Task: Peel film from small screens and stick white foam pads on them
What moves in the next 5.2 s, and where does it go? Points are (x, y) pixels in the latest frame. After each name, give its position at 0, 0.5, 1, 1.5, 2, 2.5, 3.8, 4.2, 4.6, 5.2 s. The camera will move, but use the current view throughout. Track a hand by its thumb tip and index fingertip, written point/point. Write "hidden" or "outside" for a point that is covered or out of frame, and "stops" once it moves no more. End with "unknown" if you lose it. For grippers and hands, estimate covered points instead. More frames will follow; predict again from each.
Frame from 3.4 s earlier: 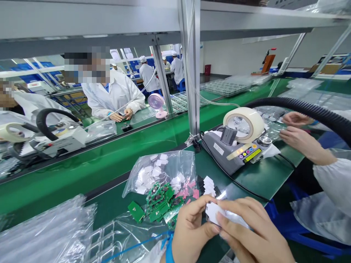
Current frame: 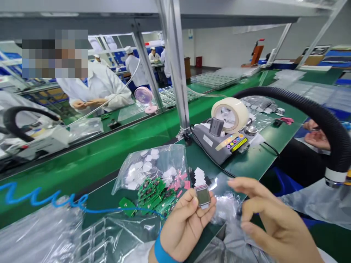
small screen in clear frame with pink strip: (203, 197) (201, 197) (206, 202) (139, 184) (163, 191) (166, 193) (187, 191) (188, 193) (188, 193) (164, 183)
green circuit board: hidden hidden hidden (192, 203) (209, 191) (207, 226) hidden hidden hidden hidden
left hand: (200, 198)/(199, 194) (197, 200)/(194, 201) (203, 206)/(197, 207) (136, 188)/(135, 184) (159, 189)/(165, 185) (161, 192)/(167, 190) (184, 190)/(187, 189) (185, 192)/(186, 191) (185, 195)/(180, 200) (162, 183)/(160, 183)
right hand: (238, 220)/(244, 228) (208, 191)/(211, 201) (204, 197)/(201, 195) (188, 242)/(185, 226) (215, 201)/(214, 194) (203, 226)/(198, 226) (203, 215)/(209, 226) (196, 189)/(197, 197) (188, 190)/(191, 185) (192, 234)/(194, 224)

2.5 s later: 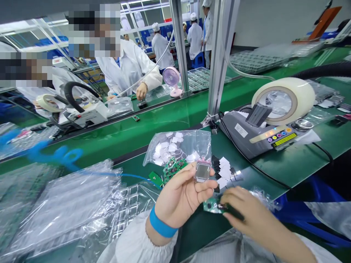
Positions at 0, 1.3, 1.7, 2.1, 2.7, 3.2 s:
small screen in clear frame with pink strip: (202, 172) (221, 174) (222, 177) (223, 176) (199, 162) (233, 190)
green circuit board with black dot: (213, 206) (213, 206) (213, 206) (213, 206) (210, 210) (236, 203)
left hand: (198, 169)/(204, 169) (217, 173)/(221, 172) (218, 175)/(219, 174) (220, 178)/(213, 181) (197, 162)/(195, 161) (231, 209)/(227, 165)
right hand: (227, 210)/(222, 209) (250, 202)/(254, 214) (233, 175)/(233, 182) (223, 174)/(226, 169) (212, 213)/(215, 206) (261, 213)/(250, 201)

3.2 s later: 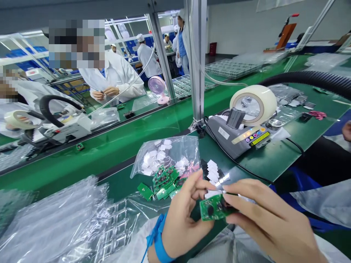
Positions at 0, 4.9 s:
green circuit board with black dot: (216, 207) (66, 175)
left hand: (213, 213)/(204, 171) outside

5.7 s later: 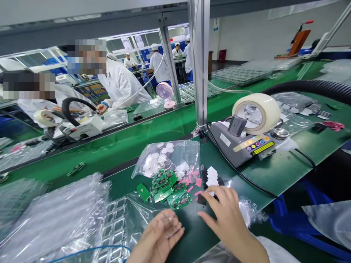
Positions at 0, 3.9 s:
dark square screen sheet: (202, 199) (328, 203)
right hand: (201, 210)/(200, 198) (321, 202)/(321, 199)

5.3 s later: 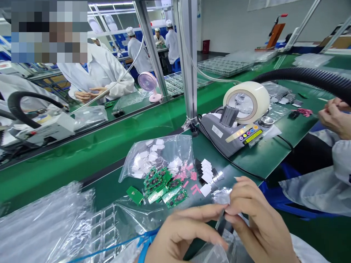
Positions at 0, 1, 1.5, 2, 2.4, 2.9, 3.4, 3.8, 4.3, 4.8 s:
clear plastic screen frame: hidden (220, 245) (222, 240) (210, 220) (224, 240) (211, 242) (202, 260) outside (225, 261) (220, 245)
dark square screen sheet: (222, 221) (220, 211) (220, 210) (213, 195) (227, 206) (228, 210) (221, 223) (227, 223) (226, 219) (222, 208)
left hand: outside/(235, 254) outside/(235, 233) outside/(233, 228) (206, 221)/(217, 206) (223, 258)/(232, 223) (203, 243)/(225, 229) (187, 258)/(223, 248) outside/(242, 260) outside/(245, 251) (223, 261)/(234, 232)
right hand: (231, 211)/(230, 219) (225, 202)/(229, 213) (225, 201)/(229, 212) (241, 203)/(243, 216) (227, 214)/(227, 195) (235, 231)/(228, 198) (237, 257)/(226, 205) (237, 210)/(237, 221) (233, 205)/(234, 217) (231, 208)/(234, 220)

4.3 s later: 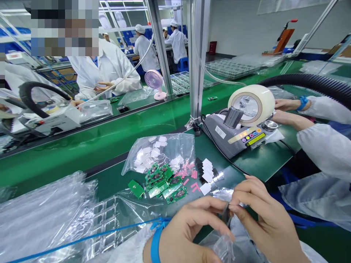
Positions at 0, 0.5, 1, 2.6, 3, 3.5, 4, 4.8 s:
clear plastic screen frame: (224, 250) (219, 235) (218, 228) (243, 210) (297, 180) (336, 184) hidden hidden
dark square screen sheet: (226, 213) (223, 203) (220, 198) (305, 262) (334, 199) (345, 198) (331, 204) (313, 198)
left hand: outside/(243, 242) (222, 249)/(233, 225) (217, 235)/(228, 217) (236, 198)/(242, 201) (302, 167)/(301, 182) outside/(336, 189) (319, 170)/(312, 174) (283, 158)/(274, 160)
right hand: (232, 201)/(234, 213) (230, 204)/(233, 216) (227, 196)/(227, 191) outside/(315, 243) (337, 205)/(340, 201) (339, 201)/(343, 198) (335, 209)/(330, 207) (323, 197)/(313, 195)

